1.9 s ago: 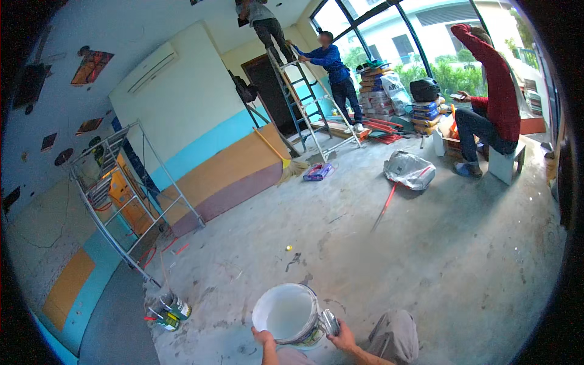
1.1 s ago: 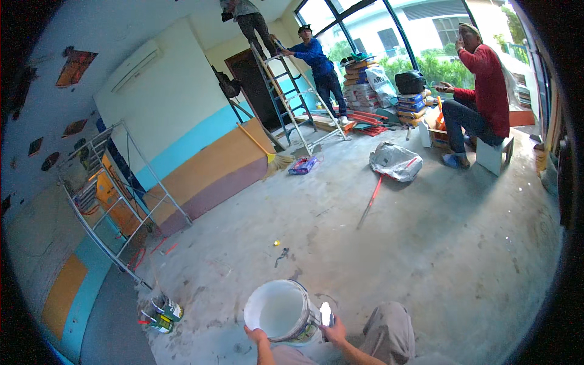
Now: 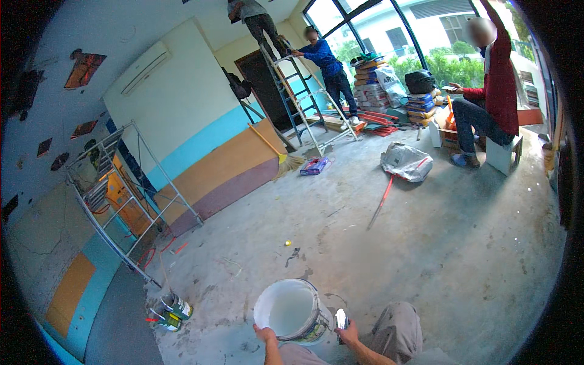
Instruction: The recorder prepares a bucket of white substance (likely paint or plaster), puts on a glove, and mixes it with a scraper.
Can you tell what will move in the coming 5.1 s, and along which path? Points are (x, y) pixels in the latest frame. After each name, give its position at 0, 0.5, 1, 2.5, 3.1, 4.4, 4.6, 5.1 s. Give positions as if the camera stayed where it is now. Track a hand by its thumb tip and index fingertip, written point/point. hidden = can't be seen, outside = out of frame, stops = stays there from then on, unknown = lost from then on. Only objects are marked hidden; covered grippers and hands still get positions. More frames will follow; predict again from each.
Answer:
metal channel scraper: (341, 321) (342, 321) (334, 318) (326, 302) (319, 317) (323, 308) stops
left hand: (263, 326)/(255, 321) (265, 327)/(256, 321) (264, 334)/(257, 335) (260, 328)/(251, 320) stops
right hand: (334, 331)/(348, 321) (334, 331)/(348, 322) (327, 327)/(340, 318) (333, 315)/(331, 295) (322, 324)/(327, 309) (322, 317)/(330, 301) (322, 318)/(330, 302) (322, 322)/(330, 303)

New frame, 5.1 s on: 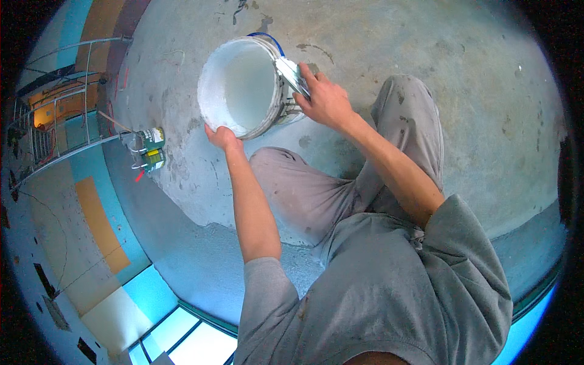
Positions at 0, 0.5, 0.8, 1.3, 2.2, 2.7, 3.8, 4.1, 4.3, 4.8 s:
metal channel scraper: (294, 78) (290, 64) (290, 69) (287, 53) (289, 74) (302, 90) (297, 87) stops
right hand: (299, 97)/(305, 65) (297, 83)/(301, 55) (295, 85)/(298, 57) (296, 68)/(295, 41) (301, 88)/(292, 56) (302, 89)/(300, 82) (299, 80)/(290, 89) (297, 77)/(287, 84) stops

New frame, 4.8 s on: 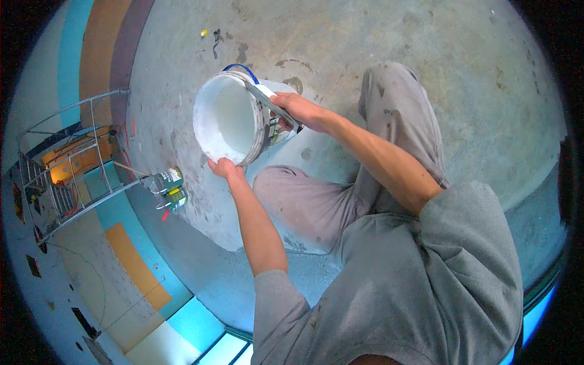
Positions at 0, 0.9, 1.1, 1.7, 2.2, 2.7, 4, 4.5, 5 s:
metal channel scraper: (274, 106) (276, 111) (276, 113) (280, 121) (273, 125) (268, 119) (274, 107) (290, 125) (287, 130)
left hand: (221, 159)/(209, 156) (223, 159)/(210, 155) (223, 159)/(209, 155) (224, 158)/(210, 154) (224, 157)/(210, 153) (224, 157)/(210, 154) (229, 153)/(214, 149) stops
right hand: (272, 99)/(265, 107) (278, 133)/(272, 111) (282, 135)/(275, 113) (287, 142)/(278, 123) (275, 144)/(271, 124) (268, 138)/(263, 119) (263, 104)/(267, 93) (293, 122)/(285, 121) (290, 120)/(282, 129)

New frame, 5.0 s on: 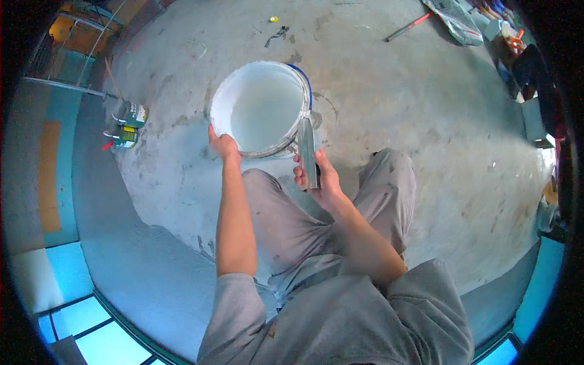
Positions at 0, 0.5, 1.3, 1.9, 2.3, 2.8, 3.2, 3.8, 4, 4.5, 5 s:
metal channel scraper: (308, 152) (316, 142) (325, 115) (331, 103) (329, 98) (341, 135) (332, 138) (307, 147) (303, 147) (300, 140) (310, 135)
left hand: (225, 136)/(211, 124) (227, 135)/(213, 122) (224, 136)/(210, 123) (231, 133)/(218, 119) (230, 132)/(217, 119) (248, 137)/(231, 143) (258, 143)/(231, 143) (234, 133)/(215, 124) (230, 133)/(215, 129) stops
right hand: (320, 147)/(302, 148) (325, 135)/(311, 138) (330, 108)/(316, 111) (334, 99)/(324, 99) (334, 93)/(324, 95) (334, 135)/(340, 122) (329, 142)/(337, 126) (313, 135)/(309, 127) (309, 134)/(305, 126) (310, 123)/(302, 124) (317, 118)/(306, 119)

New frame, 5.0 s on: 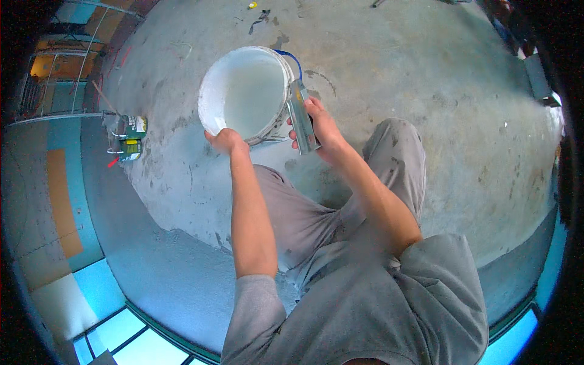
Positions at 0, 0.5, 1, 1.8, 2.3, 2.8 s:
metal channel scraper: (303, 118) (308, 65) (310, 77) (307, 92) (315, 89) (317, 137)
right hand: (307, 100)/(297, 102) (322, 78)/(309, 55) (330, 83)/(311, 63) (324, 107)/(314, 82) (321, 110)/(326, 85) (308, 131)/(310, 134)

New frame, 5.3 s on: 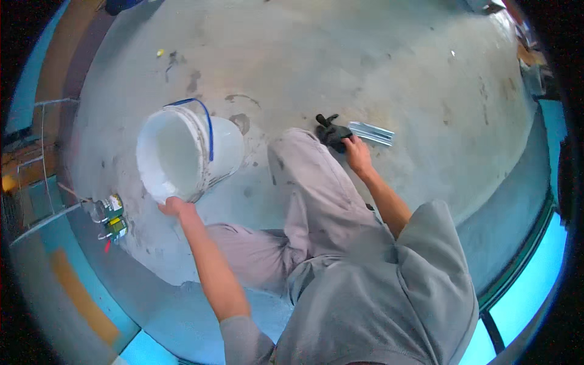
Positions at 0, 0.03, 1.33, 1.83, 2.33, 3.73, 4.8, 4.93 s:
black work glove with blue cuff: (332, 133) (331, 131) (190, 127) (223, 122) (191, 129) (168, 116) (206, 142) (213, 184)
left hand: (161, 200)/(159, 197) (161, 199)/(160, 195) (173, 199)/(161, 199) stops
right hand: (346, 150)/(342, 140) (348, 148)/(343, 139) (197, 133)/(194, 123) (230, 134)/(225, 131) (194, 142)/(190, 121) (169, 115)/(168, 111) (215, 150)/(206, 140) (219, 192)/(205, 188)

